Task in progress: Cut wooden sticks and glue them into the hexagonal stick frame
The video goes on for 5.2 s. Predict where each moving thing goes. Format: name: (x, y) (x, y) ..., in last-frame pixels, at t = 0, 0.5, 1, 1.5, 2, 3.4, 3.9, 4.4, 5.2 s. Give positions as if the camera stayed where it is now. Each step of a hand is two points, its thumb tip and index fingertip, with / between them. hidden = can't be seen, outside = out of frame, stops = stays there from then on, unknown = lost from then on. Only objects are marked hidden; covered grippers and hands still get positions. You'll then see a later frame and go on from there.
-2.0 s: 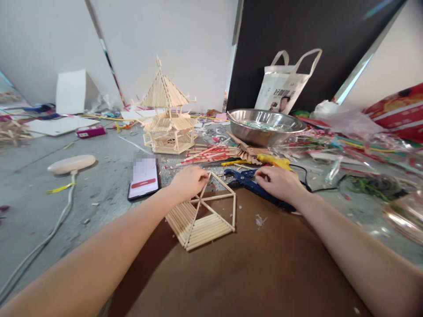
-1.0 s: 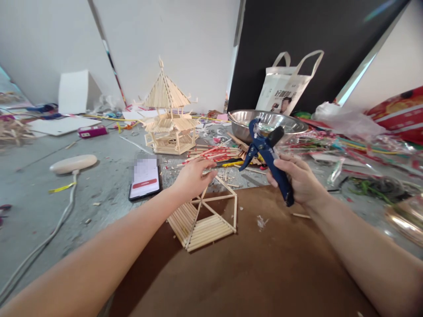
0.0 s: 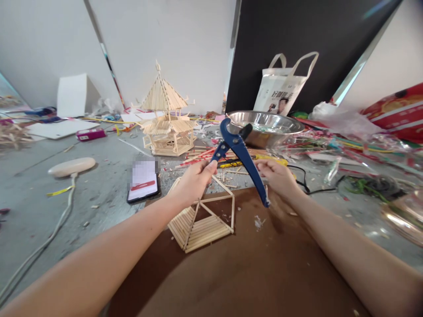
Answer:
blue cutting pliers: (236, 148) (248, 153) (252, 157) (252, 164) (246, 156) (271, 145) (263, 149) (268, 153) (267, 152)
long wooden stick: (293, 214) hidden hidden hidden (227, 185) (205, 151) (225, 150) (232, 187) (223, 204)
left hand: (217, 163)/(216, 175) (214, 163)/(214, 173) (216, 165)/(217, 162) (217, 168)/(212, 186) (213, 165)/(212, 177) (205, 166)/(201, 173) (217, 170)/(216, 175) (219, 198)/(215, 200) (211, 214)/(207, 215)
right hand: (259, 164)/(253, 165) (253, 179)/(251, 181) (254, 175)/(247, 174) (249, 176)/(242, 175) (245, 181)/(235, 182) (262, 178)/(260, 157) (259, 182)/(260, 170) (259, 173)/(259, 168) (261, 169)/(264, 164)

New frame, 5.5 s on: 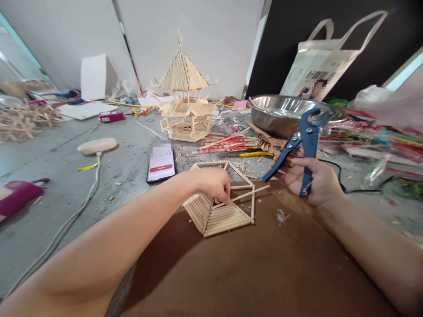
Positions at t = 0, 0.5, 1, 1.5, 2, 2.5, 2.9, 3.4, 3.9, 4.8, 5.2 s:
right hand: (293, 160)/(299, 154) (291, 161)/(298, 156) (291, 161)/(292, 152) (291, 162)/(293, 153) (290, 162)/(292, 155) stops

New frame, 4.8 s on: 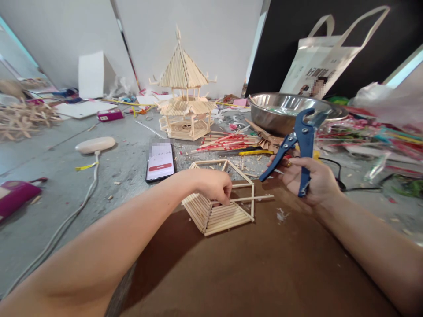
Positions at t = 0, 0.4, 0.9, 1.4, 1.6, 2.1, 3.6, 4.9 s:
blue cutting pliers: (303, 141) (302, 141) (302, 141) (301, 140) (303, 140) hidden (316, 133) (260, 164)
long wooden stick: (244, 199) (244, 199) (244, 199) (244, 195) (244, 188) (249, 186) (248, 176) (272, 136)
left hand: (228, 204)/(224, 202) (228, 204)/(223, 202) (228, 204)/(223, 203) (228, 202)/(223, 202) (229, 196)/(223, 196) (235, 196)/(230, 194) (233, 189)/(228, 191) (247, 156)/(243, 162)

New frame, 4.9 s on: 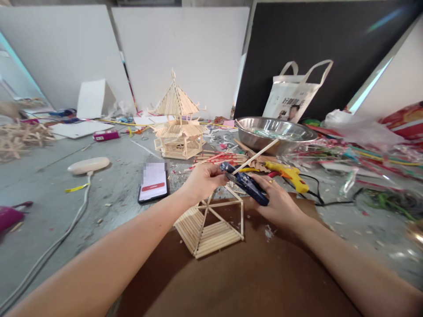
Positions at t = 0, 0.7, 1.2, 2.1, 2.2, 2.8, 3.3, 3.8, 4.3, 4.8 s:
blue cutting pliers: (246, 182) (246, 184) (244, 183) (248, 181) (248, 180) (251, 176) (249, 179) (257, 171) (265, 162) (259, 168)
long wooden stick: (251, 159) (253, 160) (247, 156) (236, 181) (243, 194) (242, 187) (239, 187) (244, 181) (255, 179) (249, 178)
short cut wooden stick piece: hidden hidden hidden (219, 183) (218, 183) (213, 217) (210, 221) (212, 222) (211, 221) (218, 204)
left hand: (232, 177)/(229, 182) (232, 178)/(229, 185) (230, 178)/(224, 186) (227, 184)/(223, 191) (226, 187)/(222, 191) (218, 219)/(215, 219) (218, 221)/(213, 222) (218, 221)/(211, 223) (218, 220)/(213, 220) (226, 201)/(223, 203)
right hand: (255, 199)/(248, 176) (256, 202)/(249, 182) (253, 200)/(250, 187) (255, 194)/(255, 190) (255, 193)/(256, 185) (255, 189)/(262, 177) (253, 192)/(258, 177) (259, 186)/(272, 164) (264, 181)/(287, 156) (265, 182)/(279, 157)

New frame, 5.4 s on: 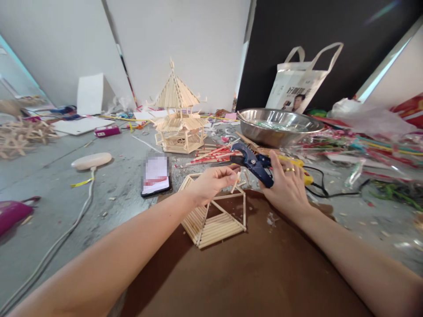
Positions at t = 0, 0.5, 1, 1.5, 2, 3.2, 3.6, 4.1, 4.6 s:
blue cutting pliers: (253, 164) (252, 166) (293, 142) (254, 169) (250, 175) stops
long wooden stick: (235, 182) (239, 187) (224, 166) hidden hidden hidden hidden hidden hidden
left hand: (242, 179)/(237, 185) (245, 180)/(238, 187) (223, 166)/(222, 170) (229, 168)/(228, 169) (232, 171)/(237, 164) (233, 172)/(228, 180) (232, 170)/(228, 176) (230, 173)/(230, 172) (230, 174)/(232, 172)
right hand: (262, 179)/(273, 150) (258, 181)/(268, 153) (280, 165)/(306, 137) (261, 184)/(262, 155) (258, 189)/(254, 163) (262, 191)/(253, 171) (261, 188)/(255, 171) stops

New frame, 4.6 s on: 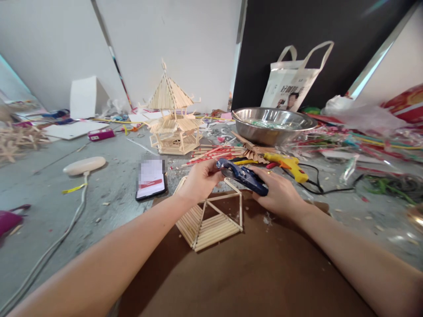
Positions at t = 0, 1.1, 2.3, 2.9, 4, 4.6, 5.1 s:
blue cutting pliers: (244, 176) (253, 168) (244, 176) (242, 174) (247, 174) stops
short cut wooden stick piece: hidden (223, 171) (218, 170) (217, 166) (209, 215) stops
left hand: (224, 174)/(226, 172) (226, 171)/(222, 174) (225, 172)/(225, 175) (226, 171)/(222, 176) (215, 214)/(214, 214) (215, 213)/(211, 216) (216, 211)/(212, 211)
right hand: (254, 190)/(248, 169) (259, 185)/(256, 165) (256, 191)/(250, 172) (256, 187)/(252, 173) (255, 187)/(254, 169) stops

